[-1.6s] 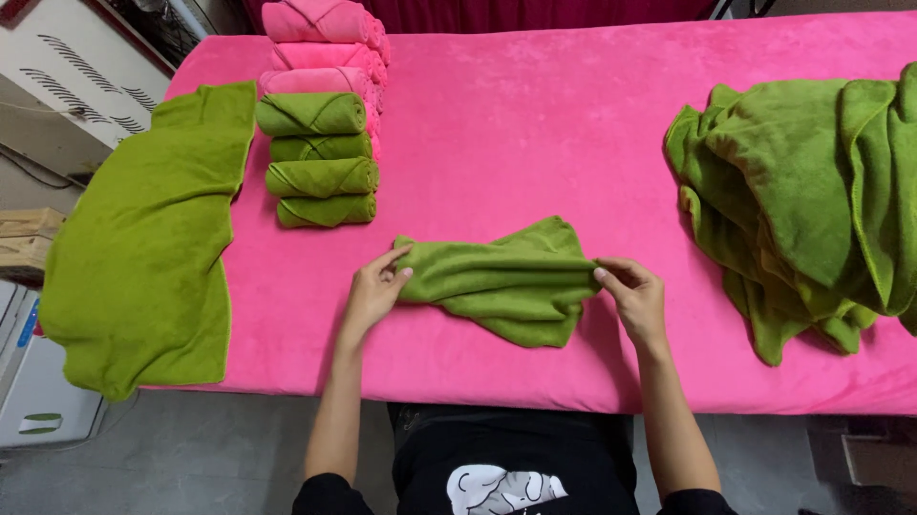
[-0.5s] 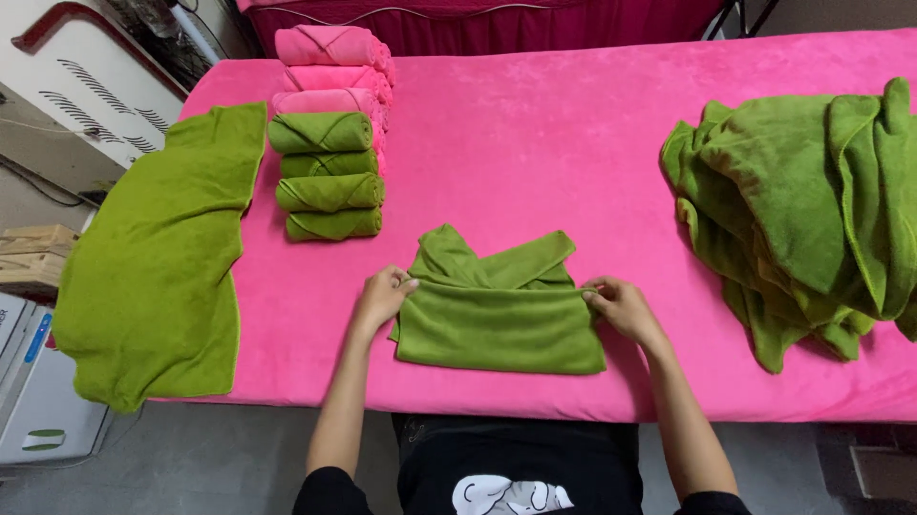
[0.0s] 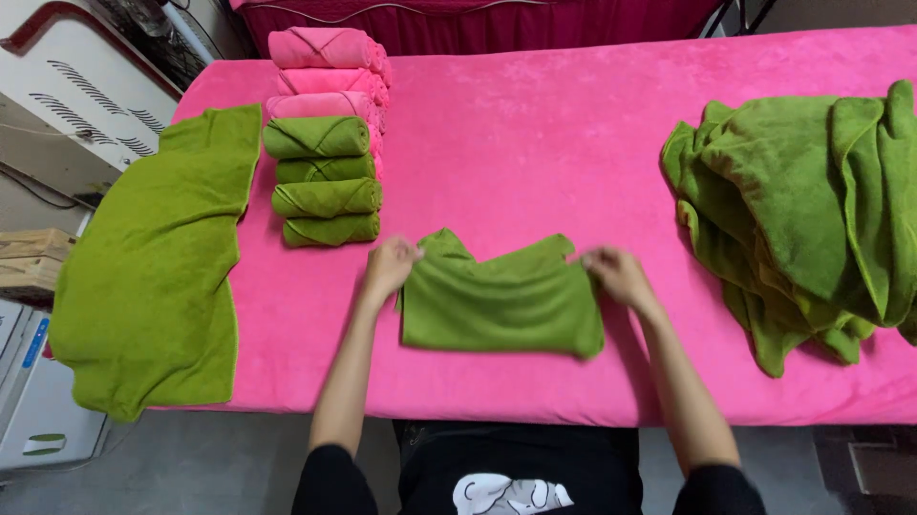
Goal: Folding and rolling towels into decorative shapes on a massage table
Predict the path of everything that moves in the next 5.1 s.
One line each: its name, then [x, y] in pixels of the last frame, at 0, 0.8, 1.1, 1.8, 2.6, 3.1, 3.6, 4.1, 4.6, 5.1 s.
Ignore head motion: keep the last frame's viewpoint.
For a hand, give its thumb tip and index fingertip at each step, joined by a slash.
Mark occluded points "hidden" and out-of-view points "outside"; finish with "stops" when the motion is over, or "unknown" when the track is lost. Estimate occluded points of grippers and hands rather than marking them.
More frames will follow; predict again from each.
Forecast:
green towel: [499, 300] [539, 242] [537, 261] [534, 245] [542, 137] [525, 57] [576, 70] [503, 247] [549, 173] [515, 259]
left hand: [419, 249]/[412, 248] [407, 312]/[419, 302] [435, 327]/[433, 315] [447, 245]/[447, 233] [347, 113]/[359, 70] [378, 37]/[363, 10] [102, 92]/outside [405, 177]/[411, 168] [369, 281]/[395, 270] [390, 400]/[413, 390]
right hand: [583, 262]/[583, 255] [633, 316]/[632, 310] [579, 331]/[583, 306] [613, 255]/[593, 243] [753, 122]/[732, 86] unknown

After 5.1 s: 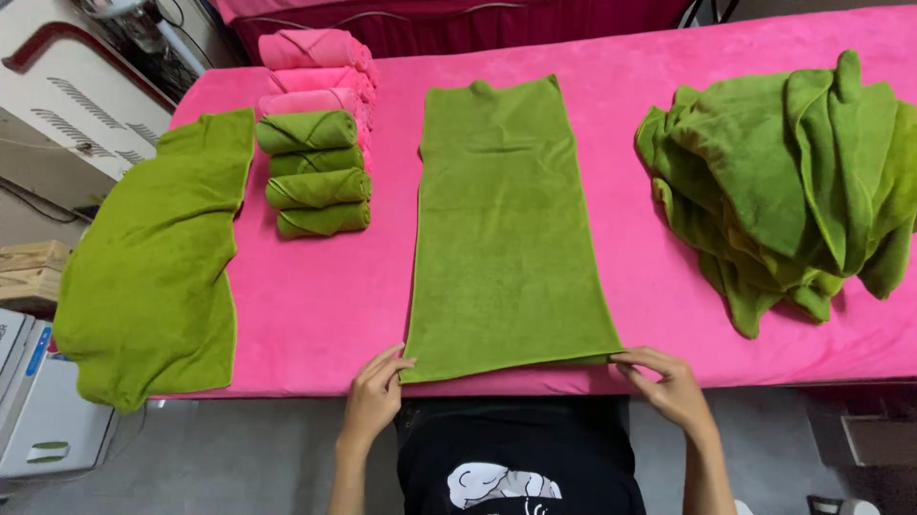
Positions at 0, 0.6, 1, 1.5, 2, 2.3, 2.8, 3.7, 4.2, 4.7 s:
green towel: [504, 236] [508, 284] [510, 278] [510, 255] [512, 244] [515, 242] [513, 244] [512, 244] [505, 230] [511, 206]
left hand: [391, 376]/[412, 365] [365, 426]/[385, 431] [371, 370]/[380, 367] [416, 216]/[417, 211] [421, 173]/[422, 172] [440, 163]/[437, 161] [442, 164]/[440, 163] [429, 159]/[427, 154] [420, 149]/[420, 141] [388, 135]/[382, 125]
right hand: [624, 371]/[611, 361] [697, 445]/[682, 435] [711, 376]/[695, 368] [590, 216]/[587, 205] [576, 167]/[573, 155] [572, 154]/[569, 136] [566, 156]/[571, 151] [585, 146]/[585, 139] [588, 138]/[586, 130] [668, 116]/[668, 102]

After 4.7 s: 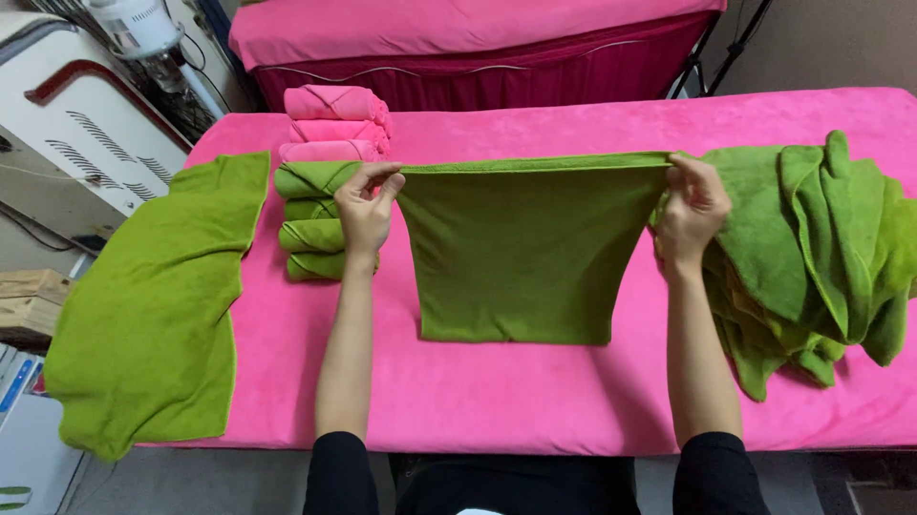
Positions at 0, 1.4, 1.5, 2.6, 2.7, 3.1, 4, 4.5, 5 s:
green towel: [521, 246] [526, 308] [526, 308] [512, 303] stops
left hand: [405, 174]/[400, 164] [439, 217]/[436, 213] [443, 220]/[441, 217] [507, 253]/[502, 233] [505, 256]/[499, 238] [504, 279]/[495, 256] [478, 234]/[462, 216] [498, 297]/[489, 277] [478, 303]/[452, 281]
right hand: [671, 168]/[672, 155] [606, 211]/[606, 209] [600, 212]/[601, 214] [511, 249]/[516, 232] [515, 251]/[521, 234] [514, 278]/[523, 260] [531, 236]/[547, 221] [523, 284]/[529, 269] [551, 301]/[568, 284]

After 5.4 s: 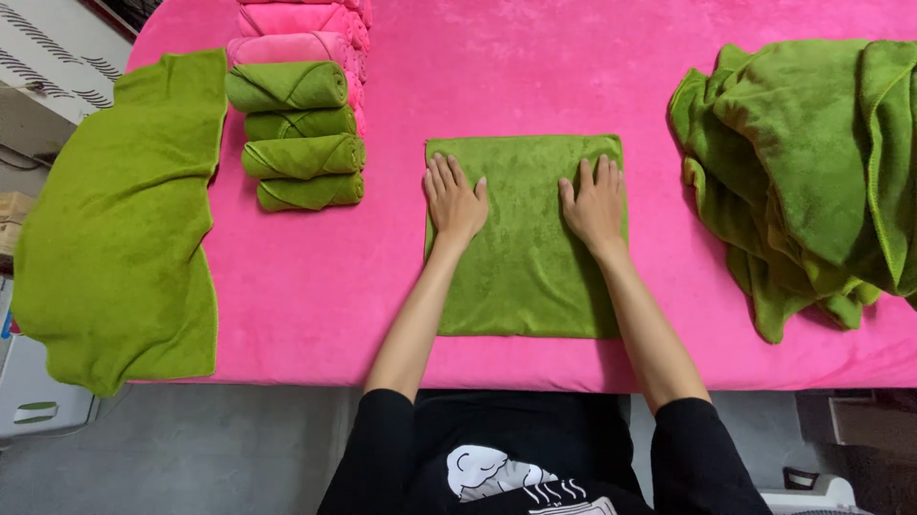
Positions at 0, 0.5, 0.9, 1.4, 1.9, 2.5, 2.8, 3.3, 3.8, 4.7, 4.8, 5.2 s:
left hand: [484, 181]/[450, 159] [496, 170]/[479, 141] [494, 175]/[491, 151] [514, 175]/[510, 149] [512, 181]/[508, 154] [508, 216]/[504, 188] [523, 197]/[515, 164] [543, 164]/[536, 138] [490, 166]/[478, 144] [514, 235]/[510, 207] [513, 242]/[509, 213] [496, 205]/[485, 180]
right hand: [561, 181]/[583, 161] [510, 177]/[518, 154] [515, 175]/[517, 156] [516, 171]/[515, 155] [513, 179]/[512, 157] [512, 206]/[518, 185] [557, 160]/[571, 143] [565, 154]/[585, 134] [563, 158]/[575, 137] [518, 230]/[521, 209] [517, 236]/[521, 213] [556, 208]/[568, 191]

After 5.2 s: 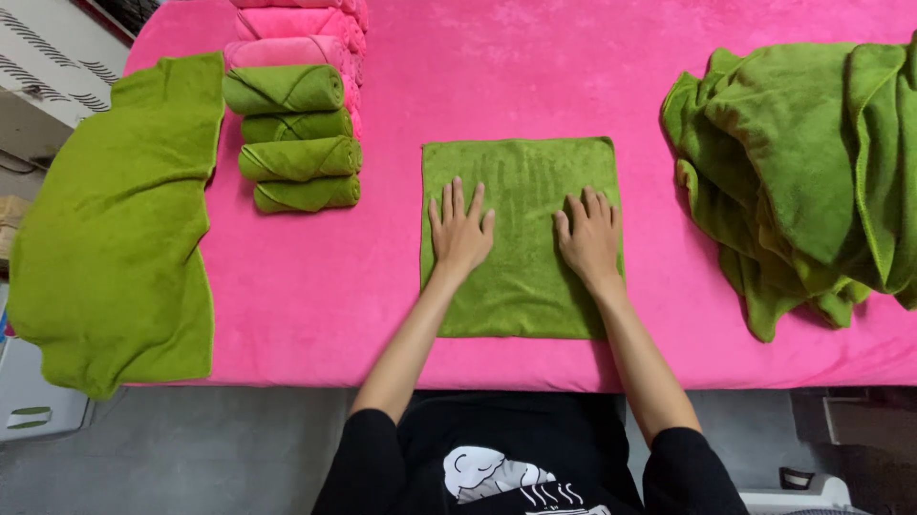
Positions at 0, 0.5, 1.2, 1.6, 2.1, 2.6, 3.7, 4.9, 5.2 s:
left hand: [495, 211]/[483, 186] [491, 191]/[480, 165] [498, 232]/[490, 203] [508, 178]/[502, 149] [536, 177]/[531, 152] [564, 177]/[563, 152] [534, 291]/[524, 253] [509, 248]/[495, 219] [498, 267]/[484, 238]
right hand: [555, 213]/[567, 196] [499, 166]/[508, 144] [502, 229]/[507, 209] [496, 253]/[509, 225] [517, 249]/[533, 223] [506, 296]/[519, 265] [492, 185]/[503, 158] [529, 220]/[537, 203] [545, 249]/[558, 227]

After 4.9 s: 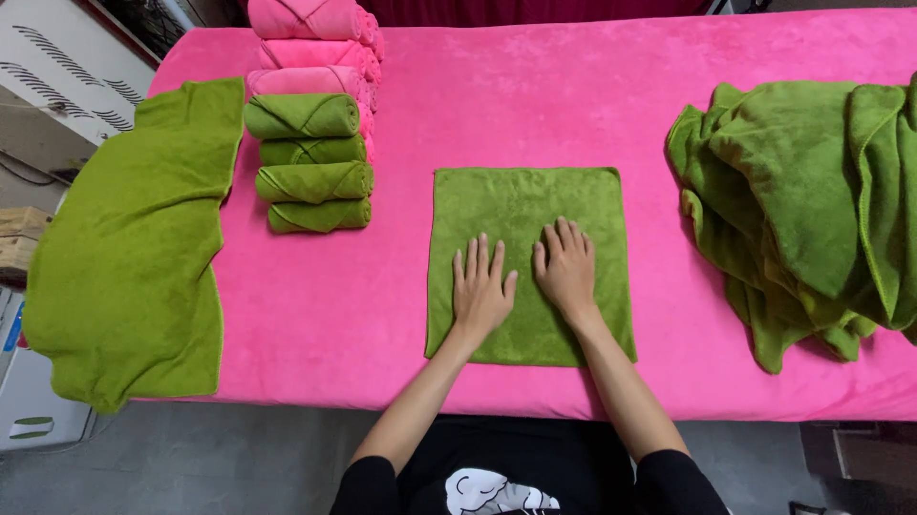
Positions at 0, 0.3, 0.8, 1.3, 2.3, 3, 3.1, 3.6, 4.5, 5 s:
left hand: [516, 272]/[502, 243] [505, 290]/[491, 261] [537, 281]/[526, 249] [522, 287]/[509, 256] [430, 349]/[431, 328] [439, 334]/[434, 314] [483, 305]/[478, 282] [524, 283]/[517, 254] [502, 303]/[486, 272] [495, 323]/[478, 290]
right hand: [536, 244]/[544, 228] [551, 274]/[564, 253] [546, 277]/[561, 253] [542, 288]/[557, 262] [638, 358]/[638, 333] [641, 338]/[651, 319] [598, 309]/[605, 290] [532, 282]/[542, 258] [574, 314]/[597, 285] [573, 332]/[596, 301]

